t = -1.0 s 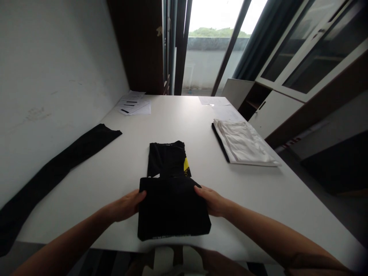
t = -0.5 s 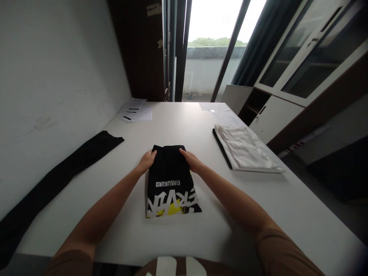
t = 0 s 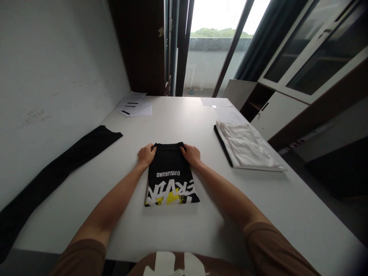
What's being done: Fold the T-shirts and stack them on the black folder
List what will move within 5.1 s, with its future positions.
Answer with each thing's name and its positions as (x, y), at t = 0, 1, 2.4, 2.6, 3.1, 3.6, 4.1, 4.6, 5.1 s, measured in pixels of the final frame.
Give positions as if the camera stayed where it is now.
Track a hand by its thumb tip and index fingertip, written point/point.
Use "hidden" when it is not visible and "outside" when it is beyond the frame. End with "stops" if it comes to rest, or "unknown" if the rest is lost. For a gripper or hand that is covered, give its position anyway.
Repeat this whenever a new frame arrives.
left hand: (156, 147)/(155, 148) (160, 150)/(158, 140) (165, 155)/(163, 145) (174, 165)/(172, 153) (165, 157)/(164, 147) (173, 163)/(171, 152) (190, 195)/(195, 178) (199, 226)/(211, 206) (175, 170)/(175, 157)
right hand: (182, 147)/(183, 149) (172, 157)/(169, 154) (175, 152)/(177, 143) (178, 150)/(179, 142) (170, 161)/(167, 153) (177, 152)/(179, 143) (183, 148)/(182, 142) stops

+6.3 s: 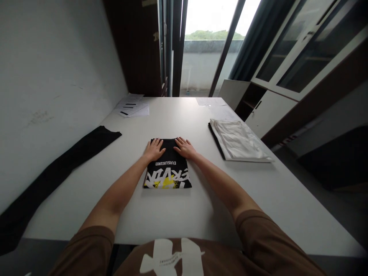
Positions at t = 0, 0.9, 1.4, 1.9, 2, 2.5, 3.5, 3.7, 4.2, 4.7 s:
left hand: (165, 149)/(163, 141) (161, 181)/(162, 163) (160, 185)/(162, 168) (171, 186)/(170, 165) (170, 180)/(169, 162) (166, 156)/(164, 145) (153, 146)/(151, 140) (162, 158)/(164, 155) (167, 209)/(179, 187) (165, 212)/(178, 187)
right hand: (174, 148)/(175, 140) (175, 178)/(175, 161) (175, 185)/(174, 166) (175, 180)/(174, 162) (176, 176)/(175, 161) (176, 158)/(177, 147) (167, 148)/(166, 140) (164, 153)/(160, 145) (161, 162)/(152, 155) (155, 172)/(144, 165)

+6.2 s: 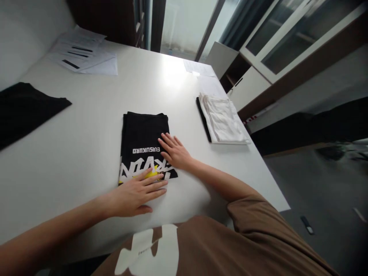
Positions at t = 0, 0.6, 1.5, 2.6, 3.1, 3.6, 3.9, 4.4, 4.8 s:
black T-shirt with white and yellow graphic: (147, 150) (147, 150) (152, 145) (210, 119) (244, 115) (228, 120) (233, 120) (228, 118) (230, 121)
black Nike T-shirt: (20, 113) (20, 113) (20, 113) (20, 113) (20, 113) (20, 113) (20, 113) (20, 113) outside
left hand: (153, 209)/(169, 194) (131, 157)/(127, 143) (153, 136)/(153, 123) (146, 155)/(144, 161) (149, 156)/(147, 162) (151, 157)/(149, 162) (151, 157)/(149, 162) (117, 138)/(119, 140) outside
right hand: (163, 154)/(160, 140) (168, 163)/(169, 148) (158, 136)/(153, 136) (209, 115)/(205, 113) (237, 104)/(236, 105) (232, 112)/(234, 109) (213, 107)/(215, 98) (220, 112)/(225, 108) (216, 111)/(219, 107)

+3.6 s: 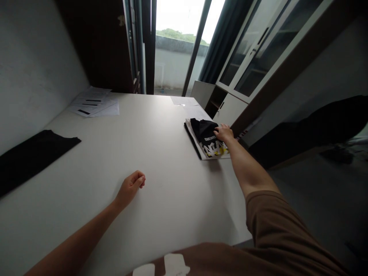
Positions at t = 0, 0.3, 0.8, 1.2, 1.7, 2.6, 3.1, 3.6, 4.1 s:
black Nike T-shirt: (26, 159) (26, 159) (26, 159) outside (35, 210) (170, 186) (165, 190) (161, 196) (167, 197)
left hand: (144, 177)/(143, 182) (144, 176)/(143, 182) (116, 163)/(118, 165) (8, 192)/outside (105, 165)/(106, 165) (170, 217)/(176, 203) (135, 155)/(133, 150) (134, 143)/(128, 134) (149, 145)/(150, 147)
right hand: (213, 131)/(215, 129) (196, 129)/(197, 123) (205, 133)/(208, 128) (201, 132)/(203, 128) (150, 144)/(148, 143) (149, 140)/(152, 138) (149, 129)/(155, 132) (164, 120)/(161, 124) (170, 133)/(169, 133)

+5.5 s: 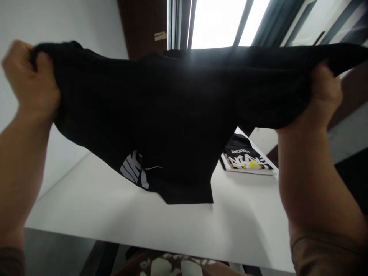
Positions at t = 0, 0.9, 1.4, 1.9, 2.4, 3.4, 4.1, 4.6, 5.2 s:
black Nike T-shirt: (173, 126) (161, 184) (166, 187) (162, 183) (166, 171) (168, 172) (169, 175) (171, 177) (172, 177)

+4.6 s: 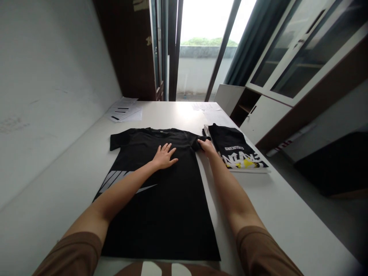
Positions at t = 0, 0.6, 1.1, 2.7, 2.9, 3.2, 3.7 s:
black Nike T-shirt: (160, 179) (161, 179) (160, 178) (154, 179) (153, 179) (151, 178) (141, 179)
left hand: (178, 159)/(176, 148) (159, 138)/(157, 133) (121, 140)/(118, 138) (207, 219)/(211, 216) (206, 218)/(208, 217) (191, 209)/(192, 212) (162, 211)/(172, 214)
right hand: (197, 140)/(198, 141) (201, 139)/(203, 137) (198, 140)/(201, 137) (186, 125)/(186, 129) (185, 125)/(184, 128) (183, 122)/(181, 124) (163, 121)/(162, 125)

